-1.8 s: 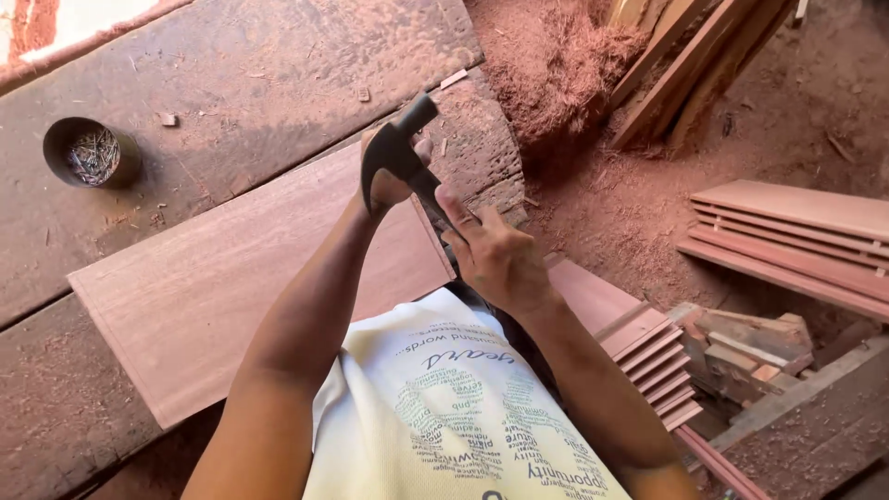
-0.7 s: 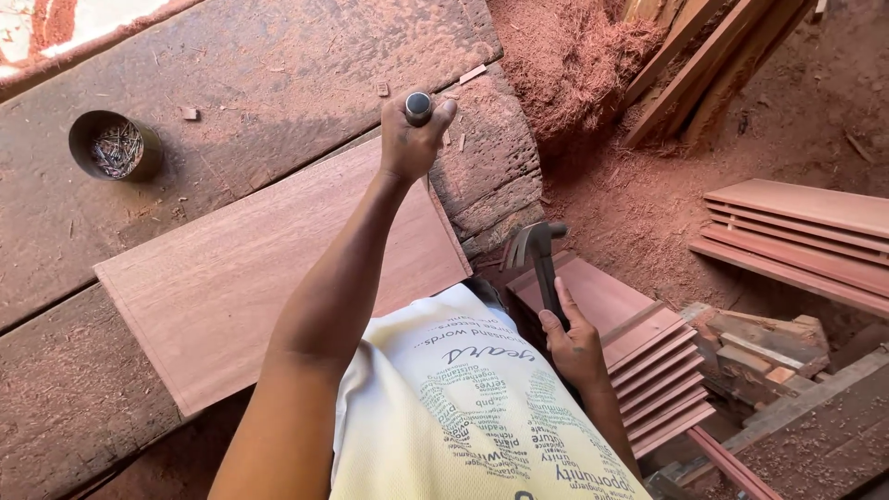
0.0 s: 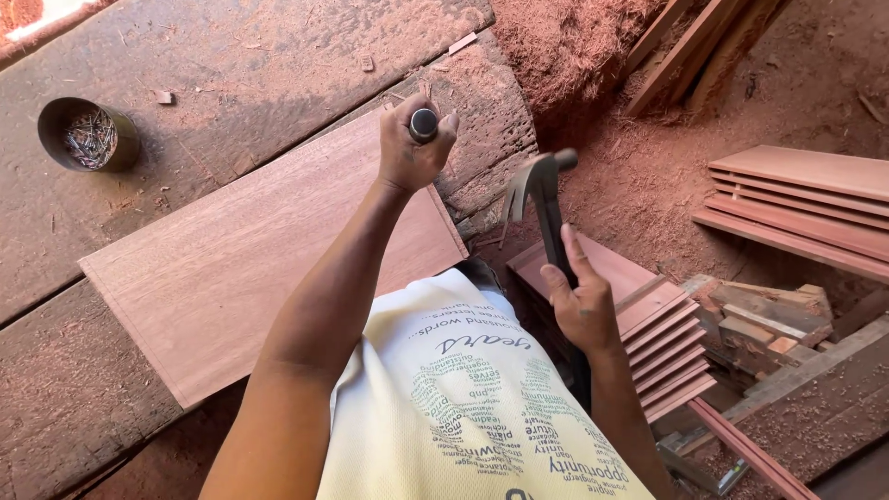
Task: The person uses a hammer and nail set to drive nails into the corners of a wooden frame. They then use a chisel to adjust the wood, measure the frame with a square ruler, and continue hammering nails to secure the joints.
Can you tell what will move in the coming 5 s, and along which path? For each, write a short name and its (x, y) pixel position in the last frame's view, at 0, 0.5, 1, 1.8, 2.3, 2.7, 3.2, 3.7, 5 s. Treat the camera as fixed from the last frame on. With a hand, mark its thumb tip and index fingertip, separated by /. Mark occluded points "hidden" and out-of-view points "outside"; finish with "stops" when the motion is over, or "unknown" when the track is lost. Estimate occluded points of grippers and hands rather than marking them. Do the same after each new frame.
claw hammer: (551, 229) (571, 168) (457, 183) (513, 226) (544, 234) (539, 231) (537, 212) (501, 188) (444, 213)
chisel with metal-capped handle: (422, 125) (426, 131) (408, 132) (380, 134) (417, 117) (422, 117) (420, 133) (424, 150) (377, 166)
left hand: (453, 118)/(435, 134) (455, 124)/(438, 136) (454, 144)/(439, 142) (410, 111)/(400, 133) (451, 111)/(430, 133) (457, 114)/(433, 135) (451, 123)/(431, 140) (463, 149)/(438, 148) (408, 159)/(397, 158)
right hand: (546, 272)/(568, 230) (562, 232)/(600, 169) (491, 242)/(493, 194) (513, 266)/(527, 220) (535, 274)/(559, 233) (530, 273)/(554, 231) (532, 256)/(557, 210) (503, 246)/(527, 187) (465, 265)/(473, 211)

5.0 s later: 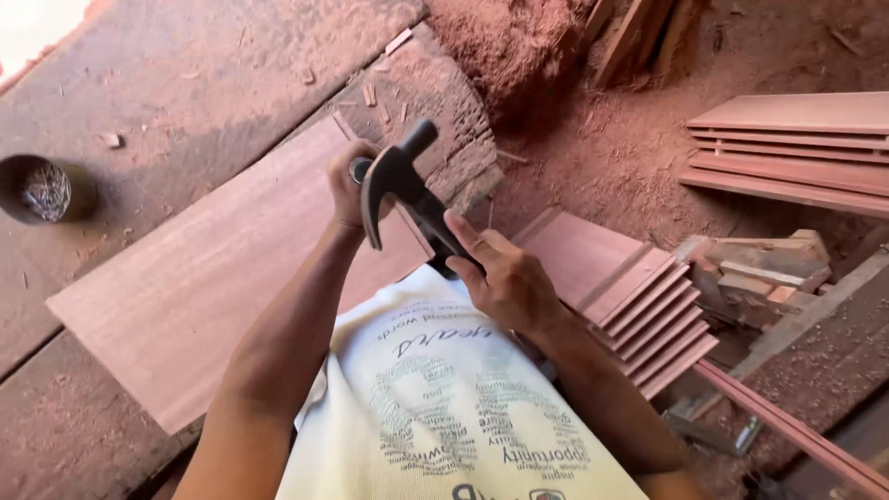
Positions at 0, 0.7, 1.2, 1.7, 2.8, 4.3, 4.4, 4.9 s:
claw hammer: (428, 215) (503, 215) (506, 205) (429, 231) (515, 209) (631, 187) (700, 259) (488, 238)
chisel with metal-capped handle: (360, 171) (380, 147) (398, 158) hidden (398, 170) (407, 163) (411, 166) (339, 131)
left hand: (391, 161)/(379, 162) (418, 136)/(398, 153) (429, 148)/(410, 160) (426, 176)/(411, 181) (429, 158)/(409, 169) (434, 151)/(414, 159) (437, 158)/(420, 157) (364, 97)/(359, 122)
right hand: (454, 267)/(456, 211) (504, 263)/(522, 215) (510, 257)/(531, 204) (460, 277)/(458, 227) (520, 266)/(548, 213) (576, 274)/(598, 230) (561, 276)/(561, 251) (491, 284)/(509, 242)

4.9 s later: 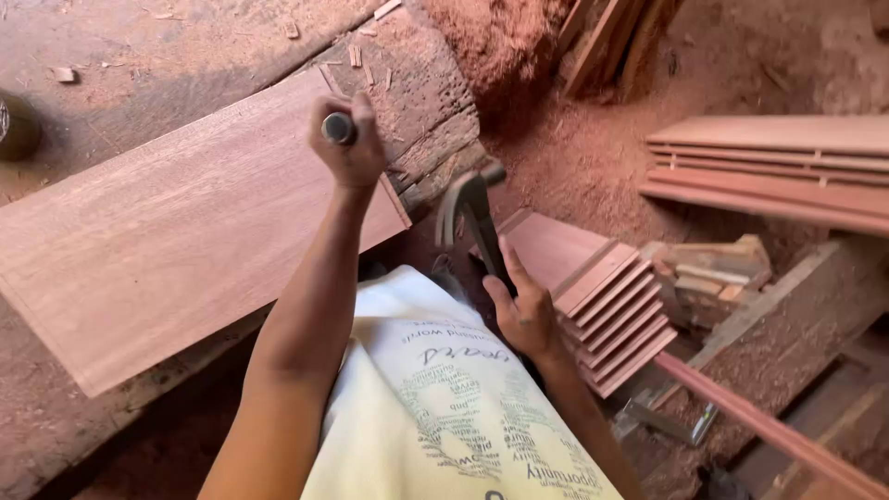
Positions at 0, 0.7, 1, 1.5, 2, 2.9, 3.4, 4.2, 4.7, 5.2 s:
claw hammer: (486, 239) (524, 288) (517, 291) (528, 287) (515, 260) (473, 228) (519, 248) (552, 173) (446, 234) (535, 322)
chisel with metal-capped handle: (338, 128) (276, 259) (325, 121) (371, 125) (383, 136) (330, 125) (338, 128) (362, 168) (338, 177) (236, 308)
left hand: (364, 94)/(358, 119) (347, 251)/(334, 239) (369, 115)/(355, 136) (404, 125)/(388, 138) (411, 135)/(394, 146) (356, 102)/(351, 122) (373, 117)/(358, 134) (388, 156)/(373, 165) (355, 150)/(346, 163) (294, 245)/(276, 255)
right hand: (489, 285)/(507, 243) (521, 326)/(541, 292) (516, 331)/(535, 294) (523, 323)/(543, 288) (516, 301)/(534, 260) (478, 265)/(491, 218) (518, 286)/(534, 245) (532, 240)/(568, 173) (457, 272)/(462, 223) (519, 343)/(531, 308)

